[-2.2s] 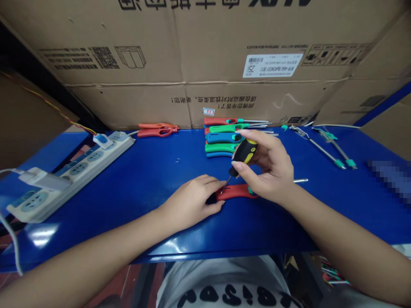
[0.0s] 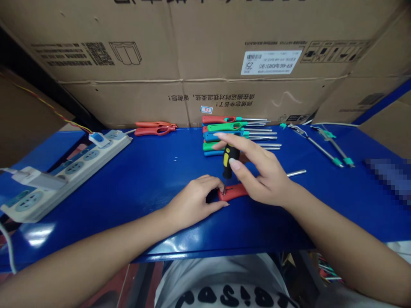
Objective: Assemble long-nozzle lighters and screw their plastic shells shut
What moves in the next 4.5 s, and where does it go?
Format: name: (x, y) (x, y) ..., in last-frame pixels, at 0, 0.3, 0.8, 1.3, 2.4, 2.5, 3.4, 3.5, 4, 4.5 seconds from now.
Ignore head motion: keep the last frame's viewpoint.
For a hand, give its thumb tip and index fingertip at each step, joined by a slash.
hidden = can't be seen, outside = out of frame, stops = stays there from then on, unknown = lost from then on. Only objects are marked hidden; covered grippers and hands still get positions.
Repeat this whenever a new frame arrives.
black and yellow screwdriver: (229, 163) (241, 169) (231, 161) (231, 164) (234, 166) (232, 164) (233, 162) (236, 164) (241, 176) (236, 170)
right hand: (229, 168)/(217, 138) (229, 175)/(224, 153) (234, 161)/(217, 141) (239, 156)/(219, 148) (240, 166)/(223, 149) (237, 164)/(219, 143) (240, 156)/(220, 140) (230, 168)/(222, 150) (230, 179)/(225, 165) (240, 168)/(221, 152)

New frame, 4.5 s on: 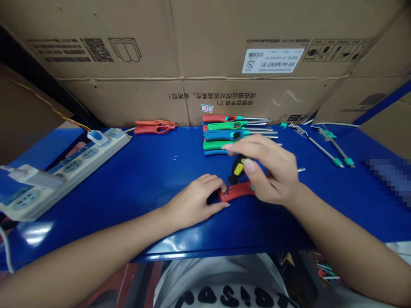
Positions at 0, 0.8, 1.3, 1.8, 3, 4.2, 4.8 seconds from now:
black and yellow screwdriver: (237, 169) (236, 178) (233, 168) (233, 170) (241, 176) (232, 170) (231, 171)
red long-nozzle lighter: (245, 189) (240, 191) (244, 190) (243, 191) (233, 195) (245, 190) (245, 190)
right hand: (241, 167)/(223, 151) (239, 180)/(222, 165) (245, 163)/(220, 152) (233, 173)/(218, 157) (224, 187)/(220, 164) (243, 164)/(215, 152) (241, 169)/(215, 158)

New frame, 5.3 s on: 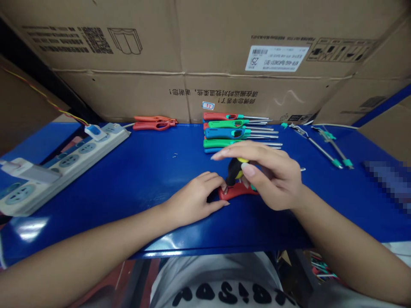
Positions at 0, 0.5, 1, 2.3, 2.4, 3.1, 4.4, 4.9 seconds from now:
black and yellow screwdriver: (234, 170) (233, 173) (234, 176) (299, 122) (309, 116) (293, 145) hidden hidden
red long-nozzle lighter: (244, 189) (243, 189) (242, 190) (247, 187) (245, 187) (238, 150) (236, 140) (236, 139)
left hand: (229, 203)/(226, 195) (229, 202)/(226, 194) (229, 202)/(227, 195) (214, 202)/(224, 186) (212, 203)/(224, 185) (216, 152)/(224, 146) (216, 135)/(212, 123) (161, 120)/(160, 119)
right hand: (242, 171)/(221, 161) (237, 180)/(218, 161) (237, 183)/(219, 165) (290, 124)/(297, 109) (300, 117)/(308, 104) (290, 151)/(286, 144) (293, 136)/(286, 135) (294, 133)/(288, 134)

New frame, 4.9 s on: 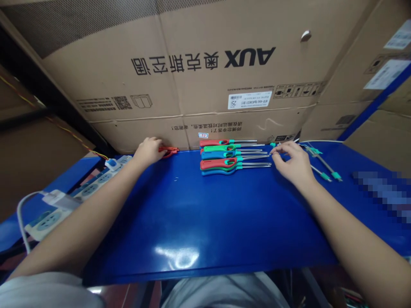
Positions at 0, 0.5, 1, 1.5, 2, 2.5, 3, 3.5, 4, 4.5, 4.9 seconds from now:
orange-red shell half: (165, 149) (163, 141) (212, 170) (235, 194) (228, 193) (227, 191) (230, 189) (231, 207) (233, 206) (234, 201) (230, 200)
orange-red shell half: hidden hidden (208, 173) (231, 199) (225, 196) (226, 196) (215, 195) (225, 188) (225, 188) (225, 188) (223, 186)
left hand: (166, 150)/(165, 149) (163, 143)/(160, 146) (212, 182)/(208, 183) (235, 202)/(234, 194) (216, 200)/(218, 187) (214, 201)/(216, 188) (212, 197)/(214, 184) (215, 198)/(216, 186) (216, 195)/(216, 187) (222, 207)/(227, 201) (220, 207)/(223, 199)
right hand: (276, 153)/(271, 154) (277, 152)/(271, 154) (266, 157)/(262, 159) (241, 204)/(235, 197) (243, 200)/(242, 195) (242, 201)/(245, 193) (243, 185)/(245, 190) (241, 204)/(247, 201) (242, 203)/(249, 193) (240, 197)/(237, 194) (238, 196)/(237, 193)

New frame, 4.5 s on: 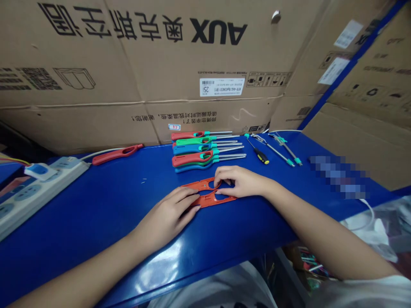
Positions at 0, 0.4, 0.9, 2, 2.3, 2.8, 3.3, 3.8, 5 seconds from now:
orange-red shell half: (211, 199) (206, 199) (207, 199) (200, 204) stops
metal nozzle with wires: (277, 151) (277, 151) (277, 151) (274, 142) (266, 135) (205, 192) (204, 192) (202, 193) (203, 200)
left hand: (198, 208)/(204, 199) (196, 208)/(200, 198) (196, 207)/(202, 199) (192, 206)/(199, 198) (187, 206)/(192, 201) (193, 200)/(190, 178) (191, 199)/(195, 193) (191, 201)/(195, 196) (195, 205)/(197, 206)
right hand: (218, 193)/(215, 190) (215, 192)/(214, 190) (217, 183)/(216, 182) (272, 146)/(273, 146) (264, 137)/(267, 139) (211, 193)/(210, 191) (209, 195)/(210, 193) (208, 195)/(207, 195) (208, 198)/(205, 201)

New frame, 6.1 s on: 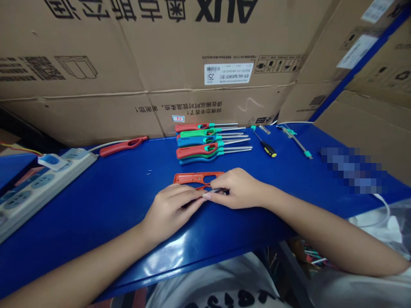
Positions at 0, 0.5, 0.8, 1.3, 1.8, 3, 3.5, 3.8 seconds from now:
metal nozzle with wires: (215, 192) (221, 181) (226, 171) (227, 177) (223, 180) (227, 191) stops
left hand: (205, 199)/(206, 197) (208, 197)/(207, 187) (196, 175)/(203, 178) (195, 186)/(195, 178) (190, 188)/(197, 186) (196, 192)/(202, 191) stops
right hand: (206, 196)/(222, 198) (211, 187)/(229, 188) (219, 174)/(238, 177) (221, 186)/(234, 183) (222, 183)/(226, 185) (233, 192)/(235, 193) (234, 192)/(235, 193) (234, 191)/(231, 192)

